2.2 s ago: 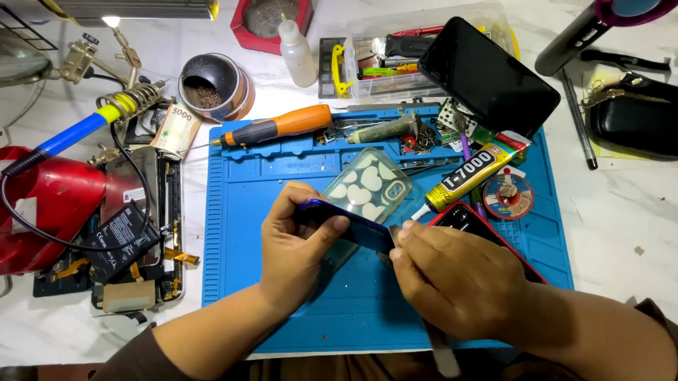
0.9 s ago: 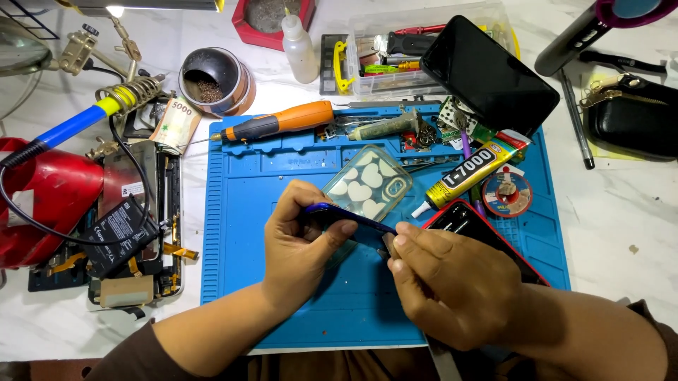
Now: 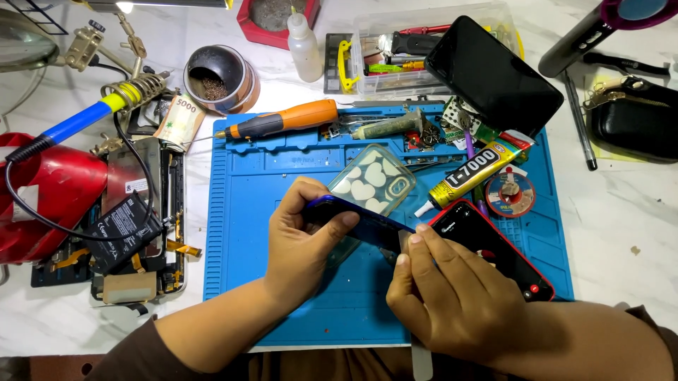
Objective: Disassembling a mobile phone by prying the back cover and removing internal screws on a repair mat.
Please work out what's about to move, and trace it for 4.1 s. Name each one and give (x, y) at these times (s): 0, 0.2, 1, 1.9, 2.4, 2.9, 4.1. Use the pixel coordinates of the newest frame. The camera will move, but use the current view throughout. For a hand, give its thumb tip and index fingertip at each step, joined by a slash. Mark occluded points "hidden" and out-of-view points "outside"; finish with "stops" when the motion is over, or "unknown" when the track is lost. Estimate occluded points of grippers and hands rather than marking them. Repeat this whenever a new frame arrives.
flat metal pry tool: (417, 337) (425, 335) (472, 291) (463, 281) (452, 301) (466, 303) (454, 329)
left hand: (354, 215)/(329, 213) (354, 214)/(329, 215) (352, 216)/(329, 209) (327, 186)/(325, 193) (346, 203)/(341, 191) (342, 209)/(333, 215) (341, 197)/(331, 208)
right hand: (401, 254)/(407, 268) (403, 252)/(406, 264) (410, 252)/(414, 250) (413, 242)/(417, 244) (408, 244)/(409, 250) (410, 252)/(410, 260) (419, 250)/(423, 267)

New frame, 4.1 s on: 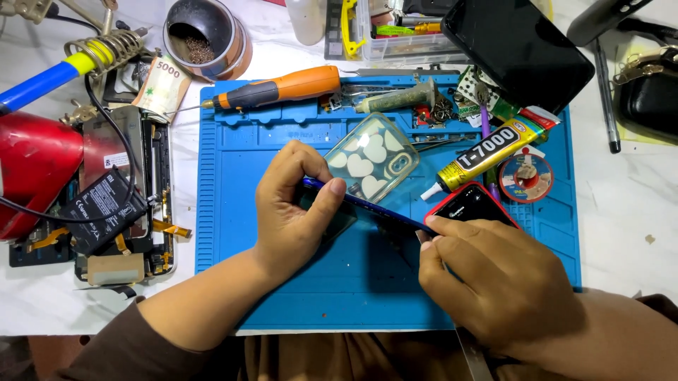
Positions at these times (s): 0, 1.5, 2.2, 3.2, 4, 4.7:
blue smartphone: (371, 210) (376, 200) (373, 246) (380, 260) (374, 266) (386, 272)
flat metal pry tool: (462, 330) (476, 234) (469, 327) (500, 309) (409, 293) (491, 328)
left hand: (340, 180)/(328, 191) (368, 195)/(341, 162) (354, 214)/(335, 195) (405, 264)/(389, 244) (405, 263)/(386, 254) (415, 286)/(391, 257)
right hand: (425, 242)/(430, 260) (431, 204)/(433, 206) (442, 312)/(458, 317) (438, 282)/(441, 278) (413, 302)/(416, 314) (435, 302)/(435, 291)

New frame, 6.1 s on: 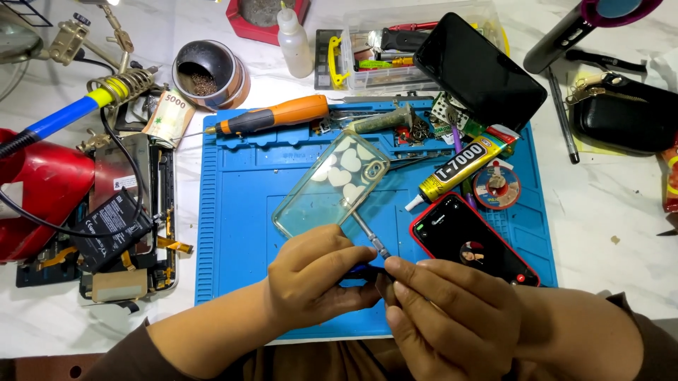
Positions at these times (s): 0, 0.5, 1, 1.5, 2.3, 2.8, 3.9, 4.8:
blue smartphone: (362, 274) (369, 279) (371, 280) (336, 275) (348, 285) (349, 289) (355, 293) (332, 249)
flat metal pry tool: (386, 293) (387, 290) (480, 316) (465, 298) (516, 310) (503, 332) (401, 310) (509, 244)
left hand: (386, 282)/(373, 257) (388, 286)/(378, 247) (386, 290)/(378, 249) (353, 304)/(330, 260) (379, 301)/(347, 275) (381, 310)/(348, 284) (384, 315)/(355, 293) (347, 266)/(326, 236)
right hand: (390, 306)/(395, 321) (408, 319)/(403, 304) (415, 296)/(407, 289) (422, 315)/(415, 303) (434, 306)/(438, 290) (424, 319)/(426, 310) (404, 331)/(417, 328) (432, 245)/(432, 235)

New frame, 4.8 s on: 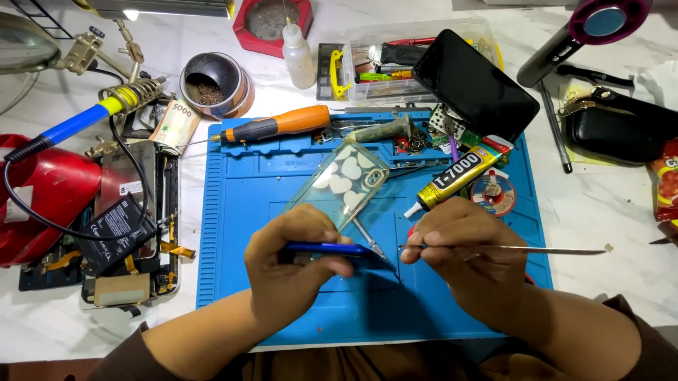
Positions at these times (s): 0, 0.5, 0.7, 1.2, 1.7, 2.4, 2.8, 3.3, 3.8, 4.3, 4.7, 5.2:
blue smartphone: (334, 254) (359, 253) (360, 253) (357, 230) (350, 230) (338, 232) (340, 237) (345, 236) (346, 224) (343, 233) (342, 238) (345, 233)
flat metal pry tool: (503, 250) (483, 283) (474, 279) (465, 264) (453, 264) (401, 322) (433, 276) (440, 304) (435, 274) (425, 286) (427, 281) (430, 282)
left hand: (348, 270)/(328, 242) (341, 257)/(330, 234) (344, 256)/(331, 235) (334, 196)/(339, 181) (324, 196)/(327, 186) (328, 203)/(308, 199) (328, 215)/(310, 206) (324, 226)/(311, 214) (318, 205)/(317, 207) (316, 206)/(312, 196) (335, 290)/(319, 296) (319, 268)/(325, 286)
right hand: (430, 250)/(429, 241) (412, 270)/(421, 261) (415, 273)/(423, 267) (399, 250)/(402, 239) (391, 242)/(392, 242) (373, 259)/(376, 267) (378, 255)/(377, 248) (383, 262)/(393, 258) (379, 245)/(387, 245) (374, 253)/(387, 256) stops

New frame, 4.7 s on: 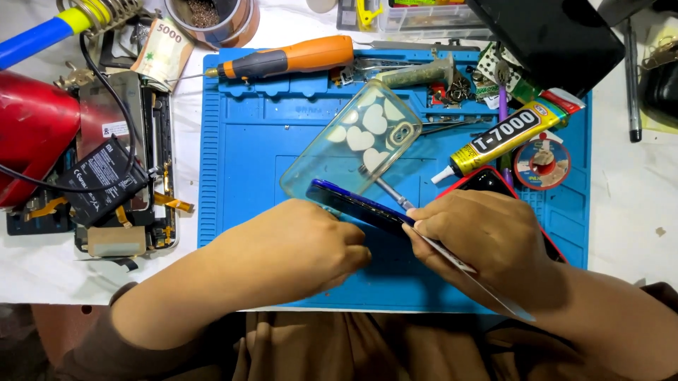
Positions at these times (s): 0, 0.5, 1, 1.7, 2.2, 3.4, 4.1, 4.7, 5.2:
blue smartphone: (366, 210) (369, 203) (370, 204) (382, 218) (376, 217) (367, 210) (368, 211) (378, 223) (378, 226)
flat metal pry tool: (468, 272) (473, 274) (471, 275) (465, 286) (457, 294) (461, 290) (462, 291) (454, 305) (448, 309)
left hand: (351, 264)/(332, 269) (331, 234)/(338, 254) (333, 241)/(338, 261) (372, 208)/(370, 219) (369, 215)/(371, 218) (307, 235)/(317, 257) (332, 265)/(331, 281) (368, 225)/(366, 229) (365, 225)/(364, 232)
right hand: (408, 229)/(420, 237) (409, 227)/(424, 232) (409, 227)/(424, 237) (407, 235)/(420, 239) (408, 246)/(417, 242) (406, 233)/(419, 237) (407, 235)/(420, 239) (405, 247)/(414, 248) (401, 245)/(414, 250)

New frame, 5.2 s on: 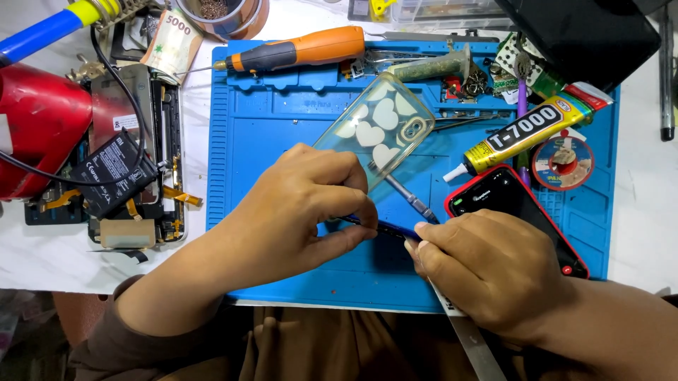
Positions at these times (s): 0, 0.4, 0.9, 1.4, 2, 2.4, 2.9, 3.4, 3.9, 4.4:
blue smartphone: (386, 226) (388, 232) (388, 233) (382, 233) (383, 216) (384, 216) (383, 216) (369, 256) (365, 258) (361, 266)
flat metal pry tool: (457, 315) (451, 319) (453, 320) (454, 319) (457, 311) (457, 308) (452, 304) (460, 330) (461, 312) (462, 306)
left hand: (372, 226)/(370, 233) (382, 230)/(378, 235) (376, 230)/(377, 241) (379, 245)/(378, 234) (379, 222)/(383, 204) (382, 220)/(380, 214) (376, 221)/(366, 214) (378, 264)/(386, 247) (389, 257)/(405, 244) (367, 252)/(409, 248)
right hand: (409, 247)/(423, 253) (407, 253)/(419, 257) (406, 254)/(420, 255) (405, 253)/(421, 261) (412, 243)/(427, 250) (410, 247)/(422, 250) (407, 246)/(422, 248) (407, 270)/(427, 282) (433, 284)/(417, 266) (409, 280)/(419, 272)

